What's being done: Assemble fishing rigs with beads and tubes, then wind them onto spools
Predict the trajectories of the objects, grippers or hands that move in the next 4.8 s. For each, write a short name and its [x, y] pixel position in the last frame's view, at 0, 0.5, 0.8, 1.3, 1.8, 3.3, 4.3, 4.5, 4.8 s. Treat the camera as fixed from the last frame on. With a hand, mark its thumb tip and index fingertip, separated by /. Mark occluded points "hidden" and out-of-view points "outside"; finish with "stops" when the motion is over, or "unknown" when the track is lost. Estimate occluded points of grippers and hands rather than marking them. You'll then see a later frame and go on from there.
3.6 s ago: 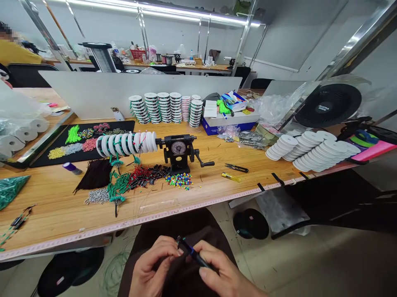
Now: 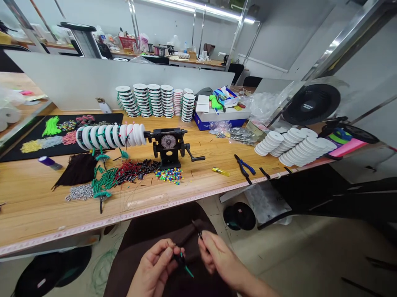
black thread snips: [197, 230] [221, 161] [224, 163] stops
yellow lighter: [221, 172] [221, 172] [217, 174] [186, 231] [183, 241] hidden [214, 173] stops
green and black fishing rig: [184, 264] [184, 271] [182, 273] [183, 266] [181, 267] [186, 265] [178, 244] [177, 239] [180, 222]
thin black needle tool: hidden hidden hidden hidden hidden hidden hidden [170, 245] [175, 234]
left hand: [175, 248]/[175, 247] [169, 252]/[169, 247] [168, 251]/[169, 247] [172, 247]/[172, 247] [172, 245]/[173, 247] [178, 244]/[179, 245] [166, 234]/[167, 236] [168, 233]/[168, 228] [178, 237]/[173, 237]
right hand: [203, 229]/[204, 248] [221, 164]/[222, 164] [217, 174]/[222, 175] [190, 231]/[181, 244] [181, 234]/[181, 241] unknown

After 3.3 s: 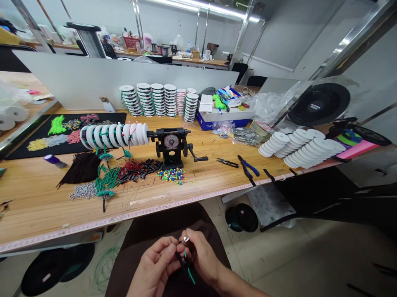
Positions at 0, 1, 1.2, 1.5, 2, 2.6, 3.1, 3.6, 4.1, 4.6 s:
green and black fishing rig: [188, 267] [180, 246] [179, 240] [183, 223] [197, 216] [178, 234] [174, 242] [179, 240] [180, 238] [182, 242]
thin black needle tool: hidden hidden [172, 246] [177, 235] [160, 210] [144, 186] stops
left hand: [180, 245]/[181, 246] [168, 235]/[169, 236] [170, 234]/[170, 229] [180, 238]/[175, 238] [174, 214]/[174, 209] [185, 240]/[183, 231] [179, 243]/[177, 243] [172, 241]/[177, 244] [174, 240]/[177, 242] [174, 241]/[177, 246]

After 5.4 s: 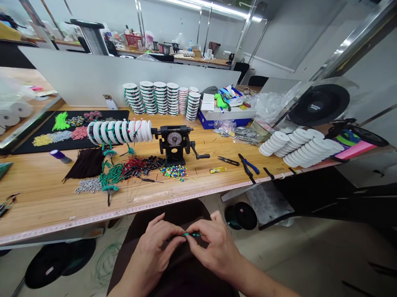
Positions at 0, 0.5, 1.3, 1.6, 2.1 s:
green and black fishing rig: [190, 234] [192, 237] [190, 234] [189, 234] [176, 235]
left hand: [182, 237]/[184, 237] [180, 237]/[184, 239] [179, 234]/[181, 237] [179, 233]/[183, 232] [175, 234]/[183, 246]
right hand: [190, 236]/[188, 238] [189, 238]/[187, 239] [192, 236]/[189, 236] [186, 235]/[185, 236] [179, 238]/[174, 242]

